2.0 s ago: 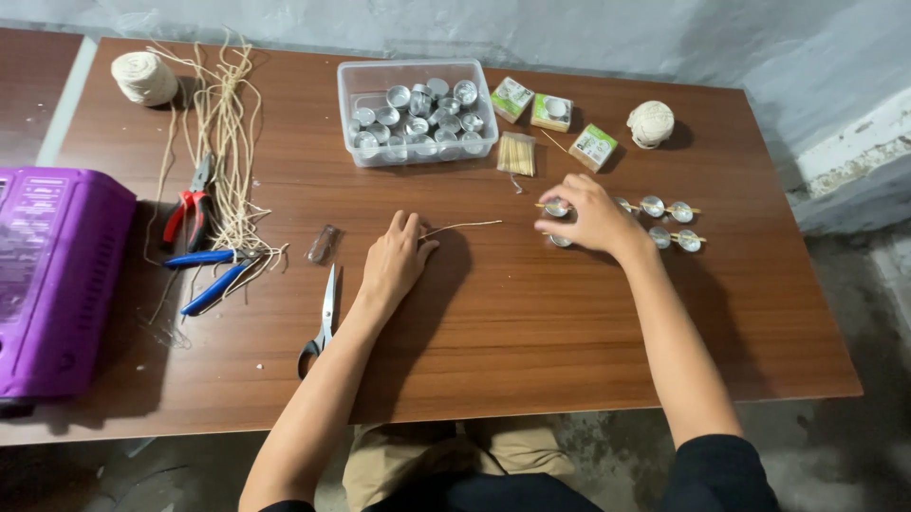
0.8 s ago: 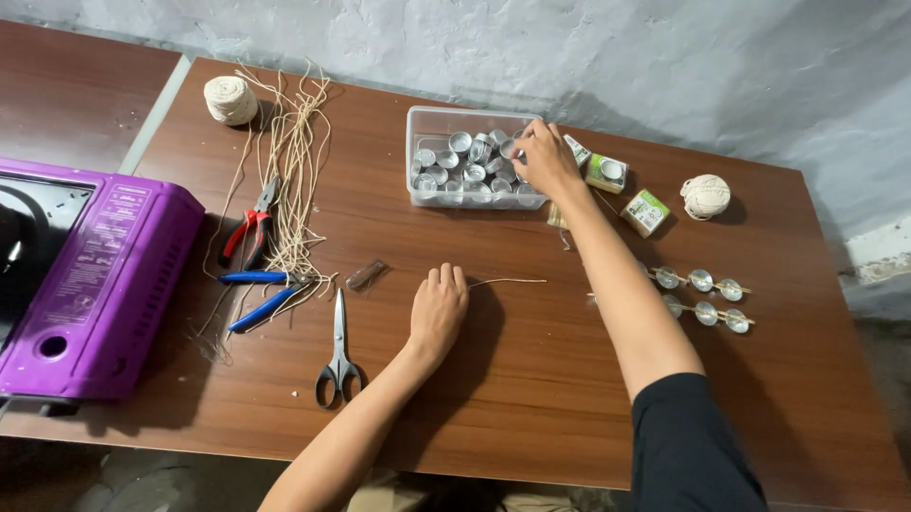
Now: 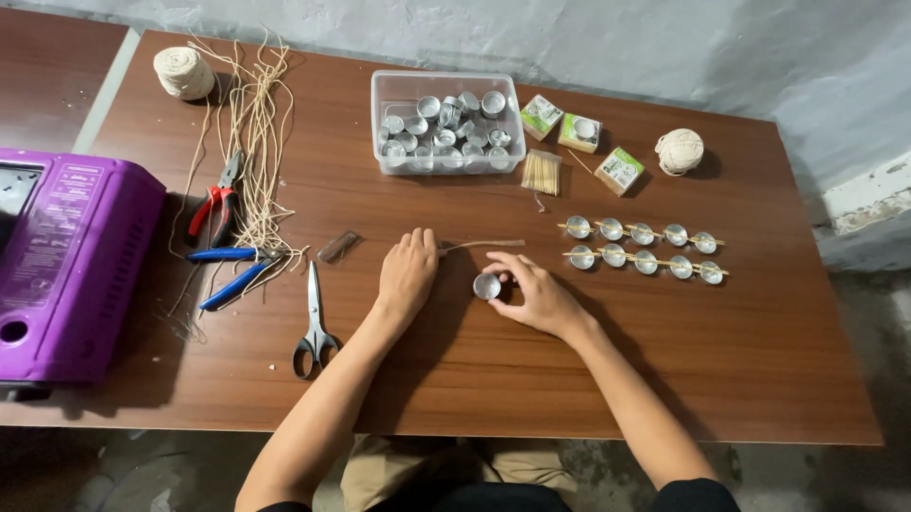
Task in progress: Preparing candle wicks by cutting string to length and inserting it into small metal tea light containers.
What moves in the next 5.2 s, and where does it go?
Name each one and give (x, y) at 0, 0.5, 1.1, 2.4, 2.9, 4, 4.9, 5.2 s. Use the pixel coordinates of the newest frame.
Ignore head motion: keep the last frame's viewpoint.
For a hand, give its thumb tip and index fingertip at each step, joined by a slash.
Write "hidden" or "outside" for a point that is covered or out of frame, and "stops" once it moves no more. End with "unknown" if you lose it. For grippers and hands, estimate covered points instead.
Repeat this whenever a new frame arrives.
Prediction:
black-handled scissors: (315, 329) (315, 329) (315, 329) (315, 329) (315, 329) (315, 329) (367, 325) (412, 318)
small bundle of thin wire: (339, 246) (339, 246) (339, 246) (495, 268) (497, 268) (466, 263) (364, 248) (374, 241)
left hand: (435, 251)/(427, 250) (434, 257)/(428, 251) (342, 265)/(330, 236) (500, 275)/(506, 255) (496, 272)/(503, 254) (460, 269)/(469, 255) (357, 262)/(359, 248) (373, 255)/(371, 239)
right hand: (493, 302)/(488, 255) (491, 298)/(488, 266) (492, 291)/(488, 273) (493, 278)/(489, 274) (505, 277)/(501, 279) (519, 271)/(514, 268) (367, 348)/(363, 335) (426, 346)/(423, 321)

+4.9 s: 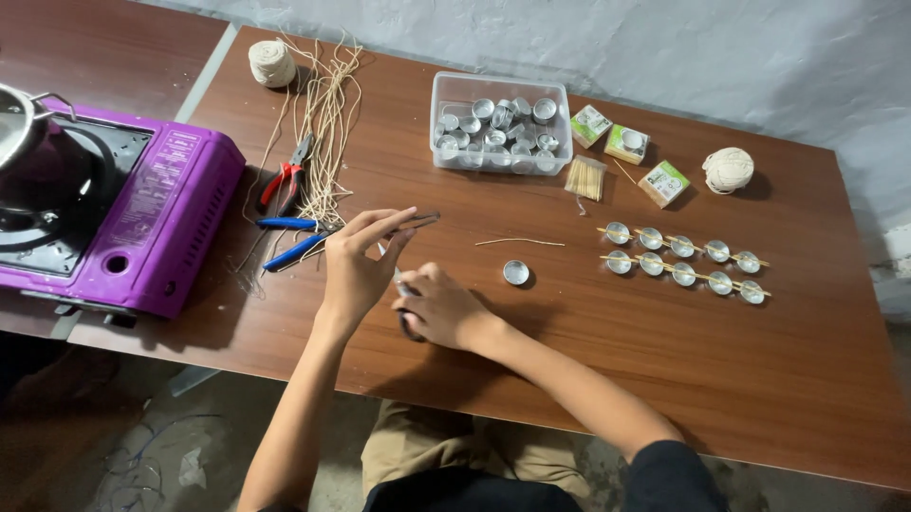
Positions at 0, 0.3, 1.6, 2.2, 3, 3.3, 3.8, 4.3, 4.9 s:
black-handled scissors: (407, 299) (449, 298) (509, 265) (498, 272) (504, 264) (479, 267) (468, 270) (487, 270) (487, 270)
small bundle of thin wire: (419, 219) (427, 214) (470, 240) (465, 247) (442, 248) (423, 238) (437, 242) (461, 255) (463, 265)
left hand: (413, 228)/(417, 214) (427, 224)/(428, 208) (469, 243)/(480, 242) (465, 250)/(476, 245) (443, 251)/(447, 241) (417, 243)/(411, 224) (435, 244)/(422, 221) (460, 257)/(443, 229) (475, 267)/(462, 240)
right hand: (407, 318)/(404, 306) (460, 326)/(459, 302) (500, 294)/(493, 281) (480, 302)/(479, 293) (486, 295)/(482, 284) (481, 308)/(482, 274) (479, 302)/(465, 284) (473, 275)/(484, 246) (480, 274)/(475, 267)

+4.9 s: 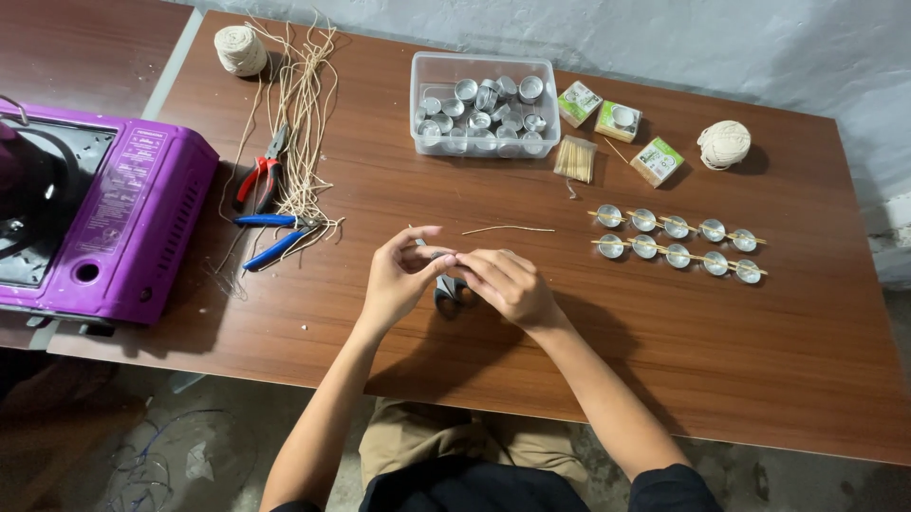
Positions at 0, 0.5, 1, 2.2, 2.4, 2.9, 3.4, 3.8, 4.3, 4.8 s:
small bundle of thin wire: (444, 257) (448, 260) (451, 264) (463, 287) (466, 295) (382, 259) (370, 249) (359, 240) stops
short piece of thin wire: hidden hidden (475, 258) (482, 263) (480, 262) (513, 236) hidden hidden hidden hidden
left hand: (457, 259)/(443, 230) (462, 259)/(445, 231) (465, 269)/(444, 231) (473, 298)/(475, 283) (475, 304)/(475, 285) (386, 255)/(368, 234) (350, 240)/(344, 212) (358, 254)/(339, 235) (448, 306)/(441, 275) (423, 291)/(416, 273)
right hand: (462, 267)/(456, 260) (467, 269)/(468, 261) (474, 255)/(480, 234) (494, 251)/(494, 224) (490, 252)/(489, 229) (508, 238)/(513, 213) (514, 242)/(517, 216) (502, 247)/(500, 230) (532, 235)/(530, 226) (585, 224)/(588, 214)

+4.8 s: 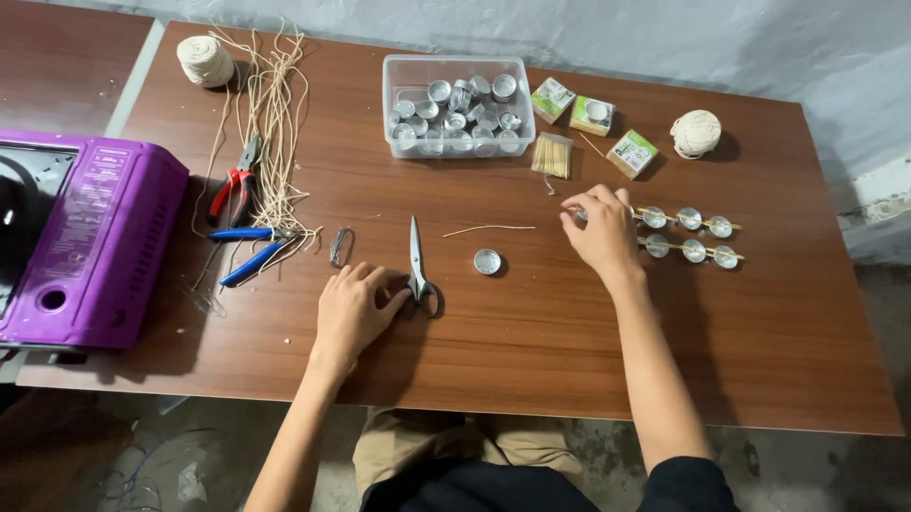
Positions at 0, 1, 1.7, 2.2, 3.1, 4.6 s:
black-handled scissors: (417, 276) (395, 262) stops
left hand: (406, 297)/(398, 279) (434, 224)/(426, 220) stops
right hand: (564, 220)/(567, 211) (500, 223)/(504, 217) (548, 163)/(559, 143) (555, 150)/(559, 143) (558, 185)/(569, 186) (584, 193)/(589, 192)

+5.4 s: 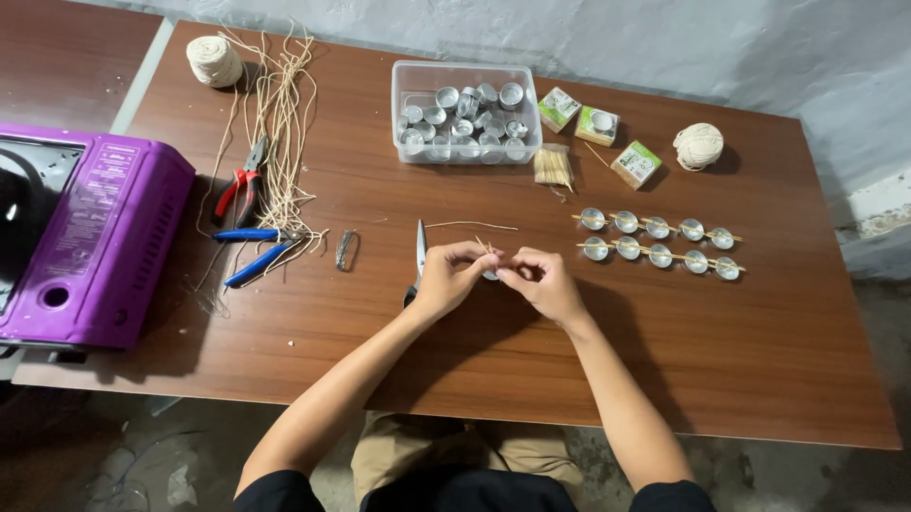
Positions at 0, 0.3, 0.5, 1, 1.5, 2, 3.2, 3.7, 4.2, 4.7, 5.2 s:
short piece of thin wire: hidden hidden hidden hidden hidden (456, 221) (477, 234) hidden hidden hidden hidden
pair of toothpicks: (485, 247) (481, 245) (482, 246) (487, 252) (487, 250) (428, 213) (469, 228) (473, 233) (478, 244) stops
left hand: (504, 258)/(504, 255) (499, 256)/(494, 247) (500, 260)/(491, 253) (504, 263)/(497, 255) (503, 263)/(496, 256) (442, 220)/(430, 218) (479, 241)/(474, 223) (475, 242)/(472, 231) (479, 251)/(482, 242) stops
right hand: (498, 274)/(500, 274) (493, 274)/(495, 260) (488, 275)/(491, 262) (496, 272)/(498, 261) (496, 271)/(493, 261) (470, 218)/(471, 214) (476, 243)/(477, 238) (477, 239)/(474, 224) (483, 249)/(479, 237) (478, 256)/(475, 243) (484, 251)/(480, 238)

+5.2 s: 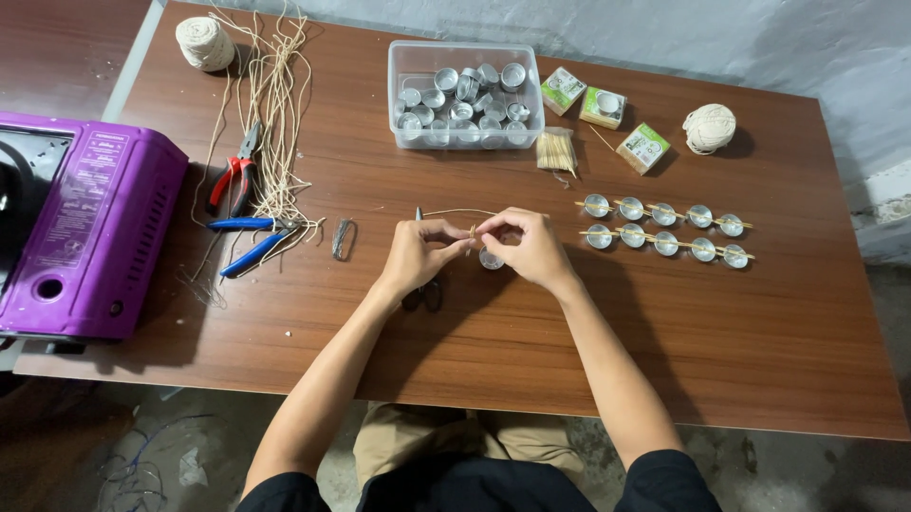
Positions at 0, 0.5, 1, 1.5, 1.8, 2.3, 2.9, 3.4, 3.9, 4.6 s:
pair of toothpicks: (471, 238) (469, 238) (472, 238) (472, 242) (470, 244) (465, 251) (456, 273) (454, 291) (476, 243) (478, 242)
left hand: (474, 245)/(475, 236) (472, 241)/(472, 227) (473, 242)/(474, 230) (475, 241)/(475, 231) (470, 233)/(474, 236) (474, 240)/(477, 241) (467, 257)/(471, 267) (467, 276)/(465, 294) (477, 246)/(479, 240) (475, 245)/(475, 239)
right hand: (482, 241)/(477, 227) (485, 241)/(479, 233) (479, 234)/(477, 227) (476, 232)/(473, 223) (479, 232)/(476, 228) (472, 237)/(474, 236) (464, 261)/(468, 259) (460, 279)/(467, 279) (480, 236)/(481, 235) (479, 233)/(481, 233)

